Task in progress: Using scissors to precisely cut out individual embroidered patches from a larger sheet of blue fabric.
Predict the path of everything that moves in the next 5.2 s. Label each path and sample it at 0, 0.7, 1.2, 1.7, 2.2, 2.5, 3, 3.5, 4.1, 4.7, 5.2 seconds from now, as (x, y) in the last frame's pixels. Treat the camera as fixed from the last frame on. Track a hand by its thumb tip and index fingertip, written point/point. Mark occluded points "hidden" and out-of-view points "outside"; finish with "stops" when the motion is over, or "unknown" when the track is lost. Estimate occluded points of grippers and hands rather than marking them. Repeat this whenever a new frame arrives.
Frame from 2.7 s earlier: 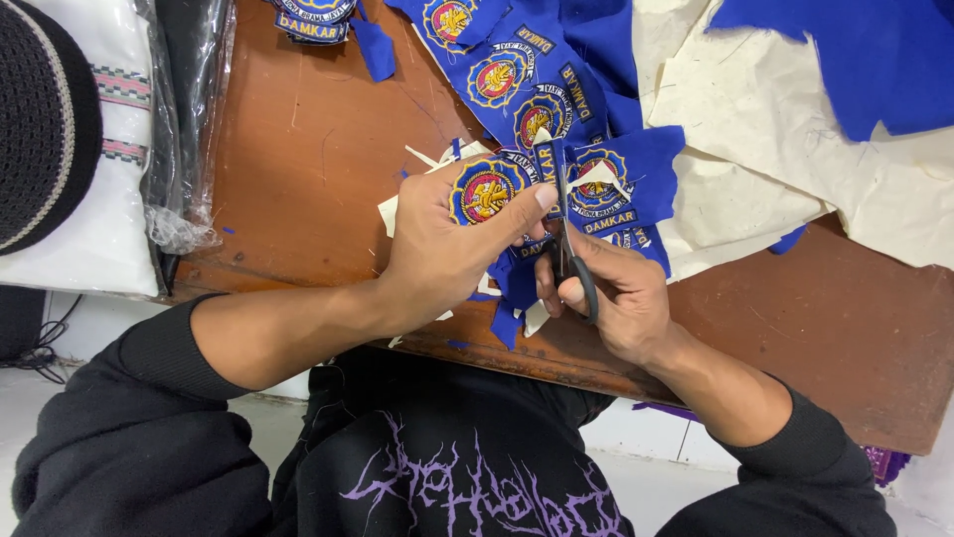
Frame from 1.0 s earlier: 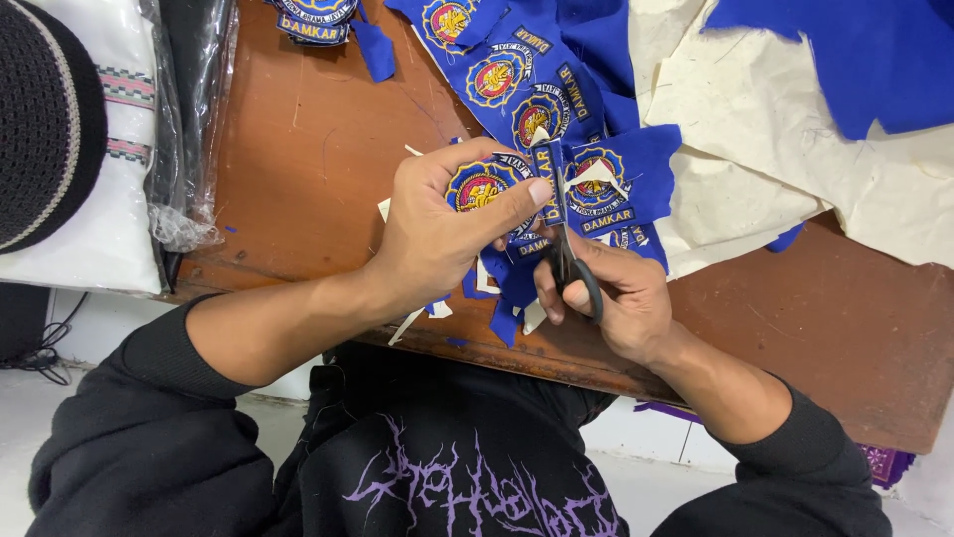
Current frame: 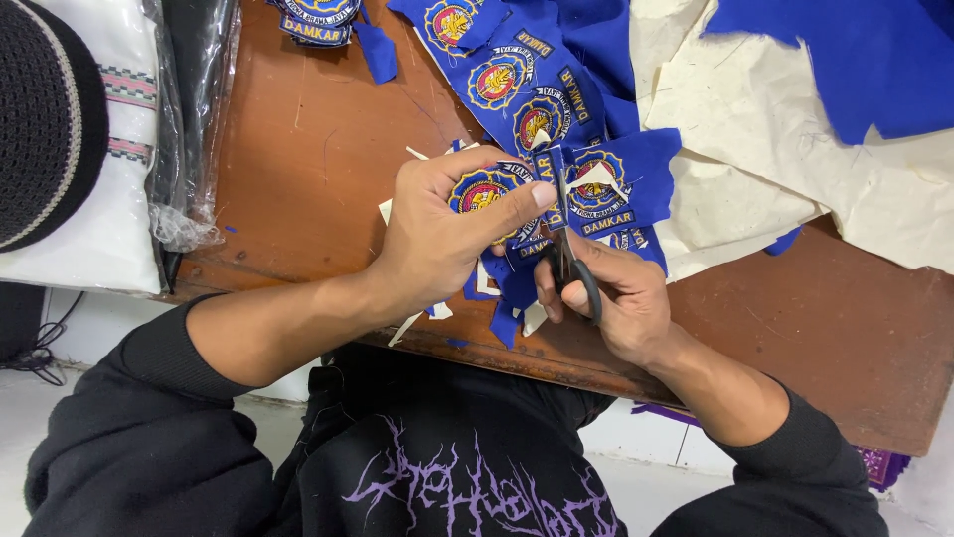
left hand: (541, 193)/(533, 182) (543, 191)/(540, 181) (541, 195)/(536, 183) (547, 177)/(530, 189) (540, 177)/(529, 192) (541, 180)/(534, 189) (539, 180)/(533, 185) (541, 186)/(535, 192) (541, 184)/(535, 191) (545, 188)/(537, 197) (543, 192)/(539, 200)
right hand: (562, 288)/(540, 234) (564, 287)/(545, 233) (563, 284)/(543, 232) (562, 285)/(538, 255) (561, 287)/(529, 243) (560, 286)/(533, 264) (560, 285)/(533, 266) (562, 287)/(545, 282) (560, 284)/(546, 287) (563, 286)/(546, 281) (561, 287)/(532, 251)

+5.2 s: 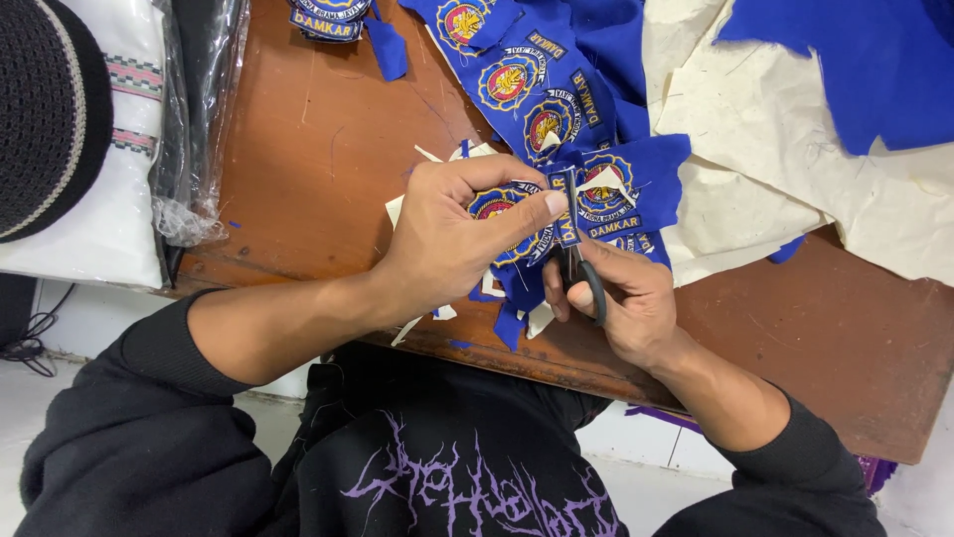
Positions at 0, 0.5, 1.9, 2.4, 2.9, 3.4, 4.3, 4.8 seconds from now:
single embroidered DAMKAR patch: (514, 215) (512, 217) (513, 228) (517, 232) (516, 235) (519, 236) (518, 237) (512, 233)
right hand: (570, 291)/(541, 254) (567, 291)/(549, 228) (567, 292)/(548, 279) (569, 295)/(545, 275) (567, 293)/(550, 285) (569, 293)/(546, 260) (572, 293)/(558, 222) (556, 296)/(545, 237)

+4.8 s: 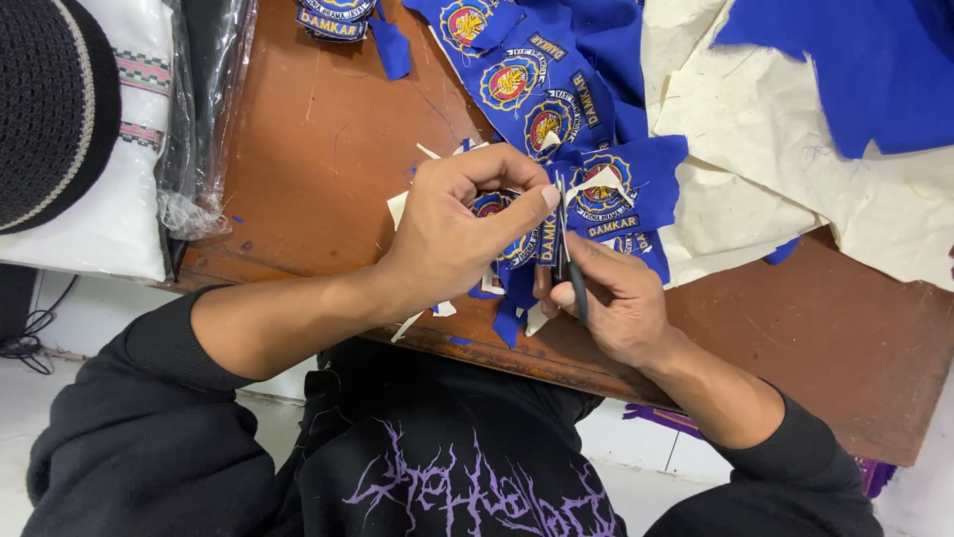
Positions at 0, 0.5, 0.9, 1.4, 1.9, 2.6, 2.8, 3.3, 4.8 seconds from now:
black-handled scissors: (565, 249) (567, 250) (598, 212) (623, 191) (683, 161) (709, 159) (684, 166) (671, 165) (702, 149)
single embroidered DAMKAR patch: (513, 228) (511, 233) (520, 216) (544, 219) (544, 227) (590, 193) (583, 183) (593, 216) (622, 174)
left hand: (548, 190)/(540, 207) (551, 192)/(541, 210) (553, 166)/(552, 170) (546, 180)/(561, 131) (549, 190)/(582, 147) (578, 193)/(576, 154) (568, 165)/(567, 141) (594, 208)/(596, 178) (601, 147)/(610, 144)
right hand: (555, 292)/(545, 234) (558, 292)/(544, 234) (582, 257)/(573, 199) (601, 220)/(612, 174) (676, 208)/(682, 204) (638, 190)/(707, 182) (638, 196)/(687, 189) (613, 194)/(672, 186) (646, 182)/(702, 166)

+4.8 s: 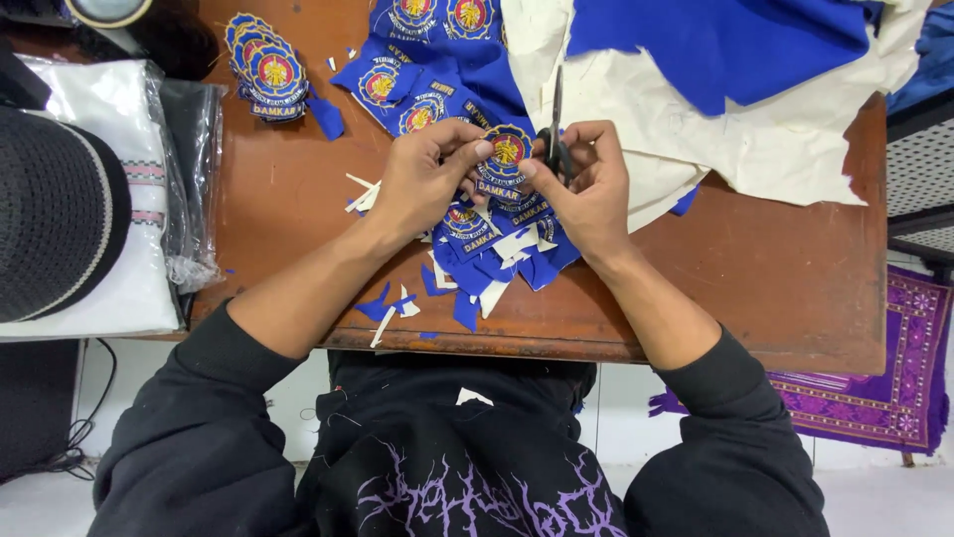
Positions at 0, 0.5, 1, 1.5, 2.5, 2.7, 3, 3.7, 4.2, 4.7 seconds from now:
black-handled scissors: (555, 128) (560, 127) (559, 127) (558, 133) (560, 130) (549, 137) (574, 120) (574, 117) (632, 91) (549, 128)
single embroidered DAMKAR patch: (505, 161) (512, 150) (506, 153) (505, 157) (504, 154) (493, 163) (479, 153) (493, 163) (490, 161) (496, 169)
left hand: (483, 145)/(492, 142) (462, 123)/(481, 124) (487, 149)/(498, 149) (477, 144)/(483, 163) (445, 124)/(490, 146) (497, 160)/(482, 172) (482, 146)/(470, 170) (494, 159)/(475, 180) (491, 157)/(476, 176) (485, 155)/(491, 177)
right hand: (522, 162)/(562, 141) (538, 152)/(573, 141) (537, 155)/(574, 143) (527, 156)/(567, 149) (531, 157)/(570, 150) (519, 168)/(557, 154) (547, 142)/(575, 135) (545, 138)/(580, 134) (604, 108)/(633, 113) (524, 160)/(563, 153)

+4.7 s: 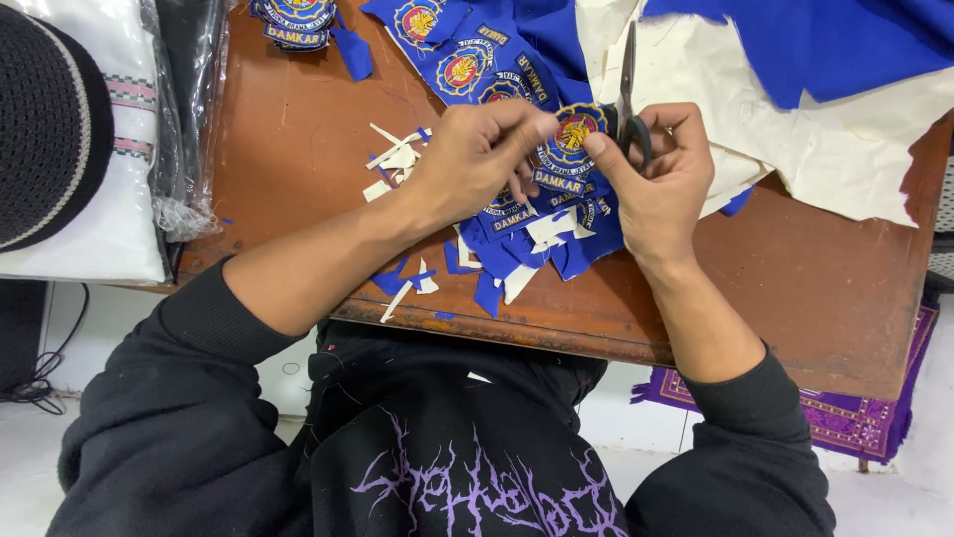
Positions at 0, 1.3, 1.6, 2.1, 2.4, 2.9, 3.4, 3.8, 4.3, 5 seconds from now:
black-handled scissors: (625, 101) (650, 92) (648, 89) (656, 78) (646, 83) (622, 83) (580, 118) (676, 118) (816, 40) (716, 53)
single embroidered DAMKAR patch: (571, 145) (450, 35) outside (295, 18) stops
blue fabric piece with two patches: (547, 179) (547, 179) (547, 179) (547, 179) (547, 179) (547, 179) (547, 179) (594, 147) (656, 102) (565, 107)
left hand: (552, 125)/(549, 151) outside outside (586, 278)/(512, 257) (681, 513)/(652, 491) outside/(699, 525) outside outside/(631, 457) (593, 115)/(589, 1) (545, 90)/(538, 83)
right hand: (588, 136)/(635, 133) (617, 120)/(655, 123) (615, 117)/(655, 121) (637, 109)/(663, 107) (613, 117)/(660, 108) (607, 118)/(633, 129) (598, 143)/(605, 155) (656, 118)/(696, 148) (789, 92)/(766, 62) (763, 73)/(721, 99)

